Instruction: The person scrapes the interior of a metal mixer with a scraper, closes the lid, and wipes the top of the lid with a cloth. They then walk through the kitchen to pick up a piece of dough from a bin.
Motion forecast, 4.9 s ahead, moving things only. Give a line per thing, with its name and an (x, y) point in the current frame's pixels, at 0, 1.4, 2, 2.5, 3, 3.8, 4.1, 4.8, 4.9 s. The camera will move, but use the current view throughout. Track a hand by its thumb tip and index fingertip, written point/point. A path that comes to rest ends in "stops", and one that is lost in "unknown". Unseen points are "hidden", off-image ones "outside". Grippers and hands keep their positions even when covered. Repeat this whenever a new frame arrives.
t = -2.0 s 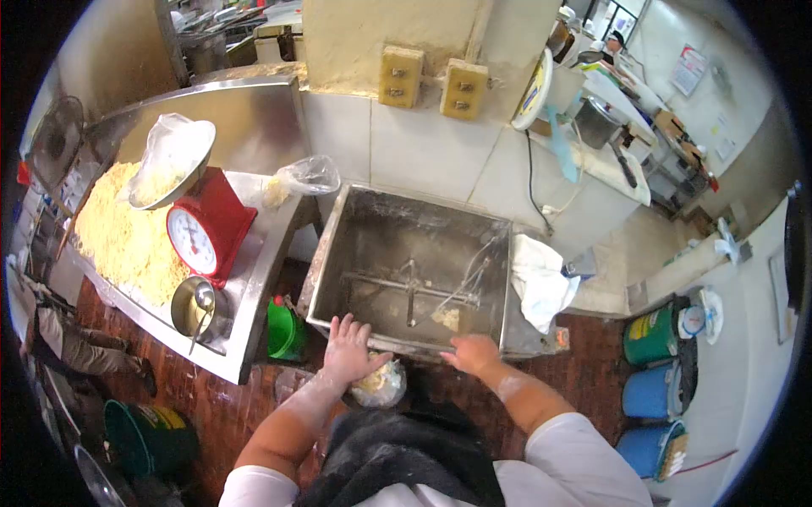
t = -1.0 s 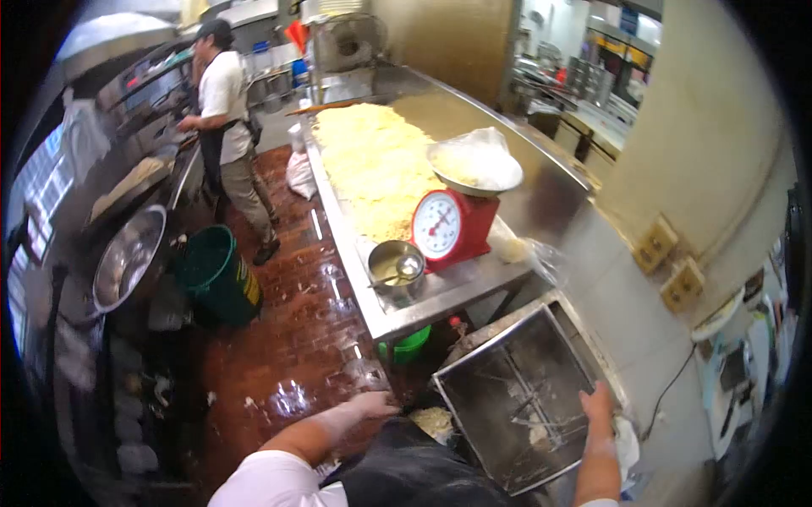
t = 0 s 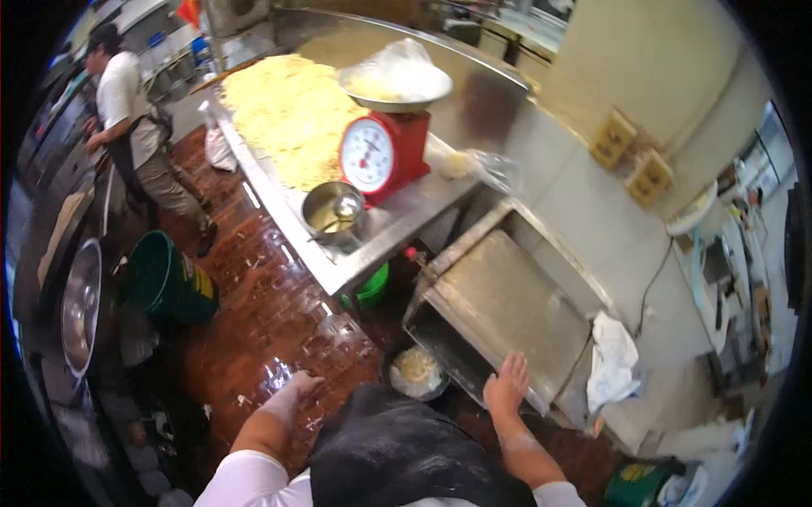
white cloth: (613, 361) (613, 361) (613, 361) (613, 361) (613, 361) (614, 352) (565, 268) (573, 264) (550, 239)
left hand: (329, 379)/(321, 384) (410, 242)/(416, 250) (438, 274)/(434, 273) (415, 276)/(414, 280) (440, 283)/(439, 282) (351, 371)/(346, 373) (361, 364)/(357, 365) (351, 378)/(346, 381) (346, 382)/(341, 385)
right hand: (498, 372)/(516, 352) (489, 391)/(501, 362) (491, 388)/(499, 362) (495, 389)/(504, 363) (493, 389)/(502, 366) (608, 349)/(626, 347) (555, 269)/(552, 262) (580, 264)/(592, 263) (548, 233)/(560, 230)

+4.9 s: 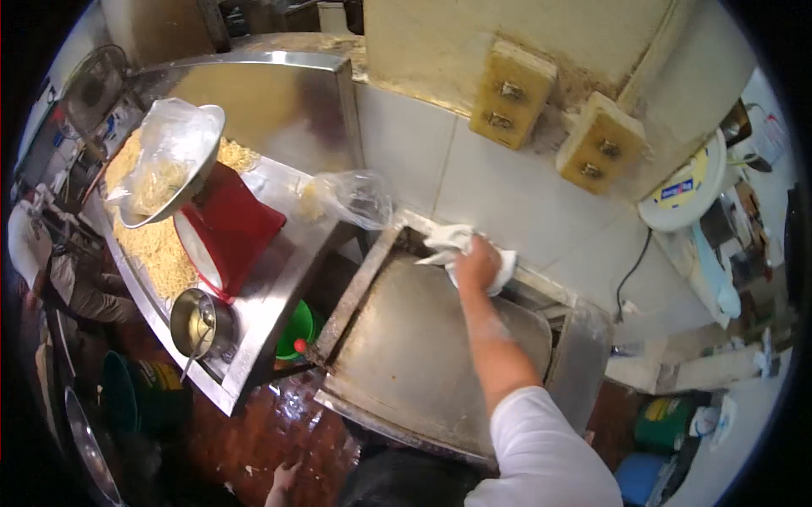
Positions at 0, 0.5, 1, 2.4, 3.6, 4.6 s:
white cloth: (464, 255) (413, 325) (481, 298) (507, 303) (568, 429) (340, 334)
left hand: (300, 461)/(300, 462) (351, 392)/(365, 385) (371, 363)/(369, 350) (309, 431)/(310, 430) (314, 425)/(314, 429) (307, 495)/(304, 489)
right hand: (461, 245)/(477, 235) (424, 331)/(422, 323) (480, 317)/(500, 295) (546, 316)/(537, 298) (584, 446)/(590, 428) (356, 318)/(349, 306)

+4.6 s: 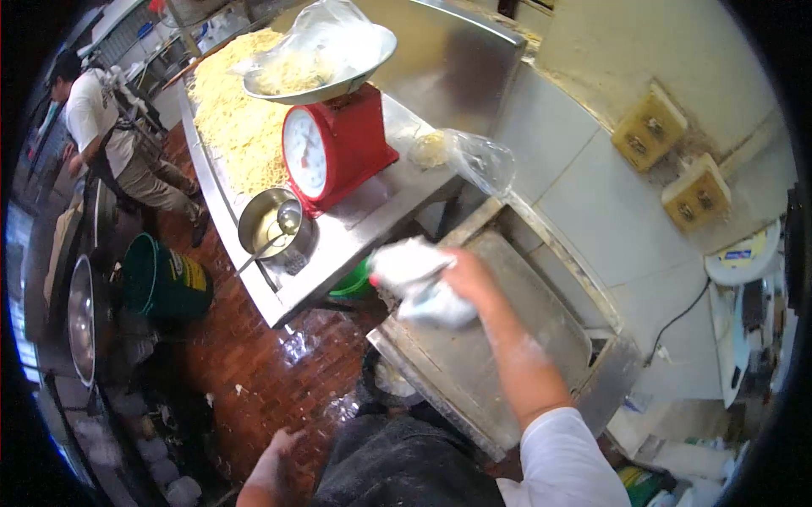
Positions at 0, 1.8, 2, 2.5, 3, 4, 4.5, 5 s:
white cloth: (421, 281) (542, 398) (515, 388) (481, 394) (480, 393) hidden hidden (455, 382)
left hand: (306, 434)/(304, 427) (273, 482)/(272, 481) (275, 469)/(277, 466) (314, 484)/(311, 473) (305, 462)/(296, 452) unknown
right hand: (449, 270)/(444, 257) (553, 408)/(563, 393) (521, 405)/(540, 387) (475, 420)/(508, 387) (477, 418)/(508, 388) unknown

